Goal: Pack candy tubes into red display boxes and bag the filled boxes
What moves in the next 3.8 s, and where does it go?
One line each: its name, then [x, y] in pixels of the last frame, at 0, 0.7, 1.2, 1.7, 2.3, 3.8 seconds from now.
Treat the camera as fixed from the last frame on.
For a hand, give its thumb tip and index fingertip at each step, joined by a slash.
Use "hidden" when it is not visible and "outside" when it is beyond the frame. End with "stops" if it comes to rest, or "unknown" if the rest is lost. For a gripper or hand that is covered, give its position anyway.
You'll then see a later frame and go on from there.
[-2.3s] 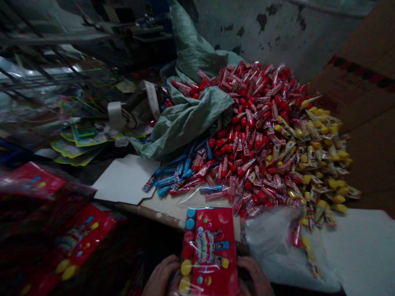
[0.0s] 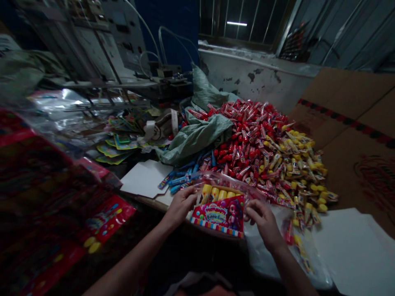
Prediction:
red display box filled with candy tubes: [218, 212] [218, 205] [218, 204] [218, 201] [213, 204] [215, 198]
clear plastic bag: [222, 197] [220, 192] [220, 193] [218, 189] [211, 193] [215, 188]
left hand: [198, 197]/[196, 203] [205, 178]/[206, 183] [199, 171]/[197, 179] [198, 170]/[199, 174] [198, 172]/[201, 174] [192, 170]/[196, 173]
right hand: [246, 208]/[246, 212] [239, 194]/[239, 191] [248, 185]/[246, 190] [241, 173]/[240, 168] [205, 164]/[203, 166] [263, 200]/[261, 188]

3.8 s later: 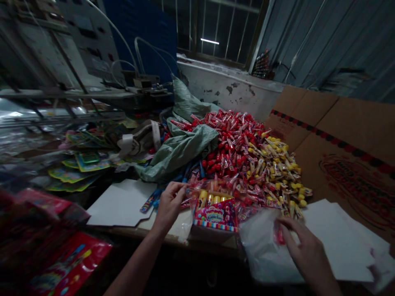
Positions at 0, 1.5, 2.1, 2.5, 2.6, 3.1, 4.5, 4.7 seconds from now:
red display box filled with candy tubes: [214, 214] [214, 212] [218, 214] [221, 217] [224, 217] [216, 205] [209, 214] [207, 214]
clear plastic bag: [213, 203] [214, 207] [218, 212] [224, 217] [228, 215] [220, 204] [207, 212] [203, 214]
left hand: [187, 186]/[191, 189] [208, 218]/[208, 222] [204, 216]/[204, 218] [217, 227]/[228, 198] [216, 229]/[229, 198] [215, 223]/[219, 190] [188, 205]/[182, 217] [186, 219]/[182, 232]
right hand: [262, 207]/[259, 195] [218, 213]/[219, 218] [217, 244]/[213, 227] [220, 247]/[212, 243] [220, 248]/[212, 245] [240, 226]/[238, 221] [216, 189]/[215, 187] [207, 194]/[209, 197]

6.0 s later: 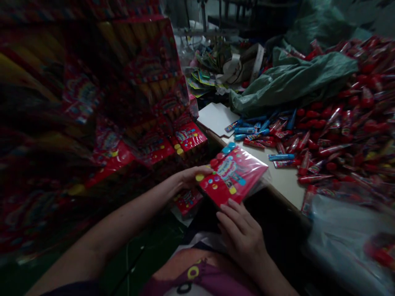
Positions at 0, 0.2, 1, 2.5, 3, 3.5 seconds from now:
red display box filled with candy tubes: [233, 175] [189, 187] [186, 200] hidden hidden hidden
clear plastic bag: [233, 175] [189, 187] [186, 200] hidden hidden hidden
left hand: [213, 173]/[219, 174] [175, 186]/[183, 178] [182, 196]/[181, 191] unknown
right hand: [224, 225]/[216, 216] [202, 214]/[195, 207] [220, 205]/[216, 202] unknown

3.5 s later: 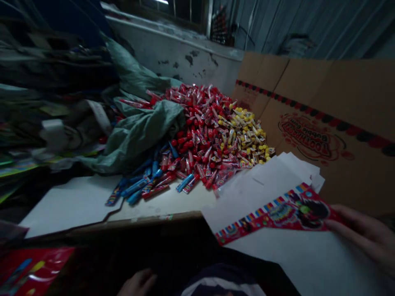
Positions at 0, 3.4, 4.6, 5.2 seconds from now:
empty red display box with white interior: [284, 226] [173, 184] [172, 193] [166, 195]
right hand: [320, 225]/[311, 213] [170, 204]/[185, 169] unknown

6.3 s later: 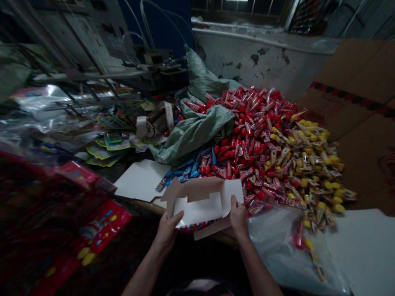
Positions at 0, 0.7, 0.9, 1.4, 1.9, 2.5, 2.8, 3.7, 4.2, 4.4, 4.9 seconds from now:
empty red display box with white interior: [201, 206] [206, 204] [205, 206] [203, 205] [198, 205] [195, 199] [194, 198] [202, 212] [197, 208] [199, 208] [208, 200]
left hand: [186, 211]/[183, 205] [184, 213]/[192, 191] [193, 211]/[197, 192] [190, 203]/[197, 194] [184, 210]/[175, 204] [192, 203]/[175, 192] [189, 203]/[176, 191] [219, 241]/[219, 224] unknown
right hand: [233, 196]/[226, 202] [227, 213]/[220, 194] [222, 217]/[221, 196] [219, 198]/[215, 187] [208, 202]/[212, 198] [204, 192]/[215, 179] [204, 190]/[213, 178] [237, 193]/[227, 192] [229, 192]/[215, 190] [229, 194]/[225, 185] [222, 176]/[222, 180]

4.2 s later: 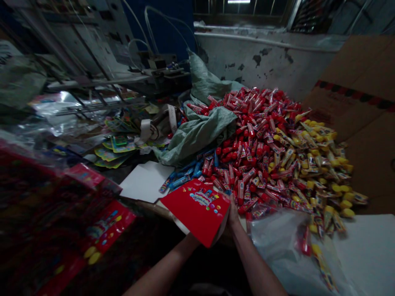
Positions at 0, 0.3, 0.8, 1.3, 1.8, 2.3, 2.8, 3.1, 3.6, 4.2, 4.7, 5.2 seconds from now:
empty red display box with white interior: [199, 211] [201, 211] [212, 203] [214, 200] [230, 193] [235, 190] [228, 185] stops
bunch of white cardboard inserts: [145, 182] [145, 182] [145, 182] [140, 186] [143, 185] [144, 184] [148, 186] [160, 197] [175, 219] [185, 229] [201, 220] [213, 221]
blue candy tube: [166, 184] [166, 184] [166, 184] [166, 184] [166, 184] [166, 184] [166, 184] [166, 184] [166, 184] [151, 171] hidden hidden
right hand: [232, 195]/[217, 193] [231, 197]/[228, 187] [224, 178]/[225, 182] [226, 192]/[228, 189] [243, 186]/[247, 187] [248, 183]/[251, 181] [254, 181]/[277, 168] [212, 201]/[220, 186] [187, 207]/[189, 201] [209, 206]/[208, 201] [222, 233]/[220, 230] [228, 235]/[226, 229]

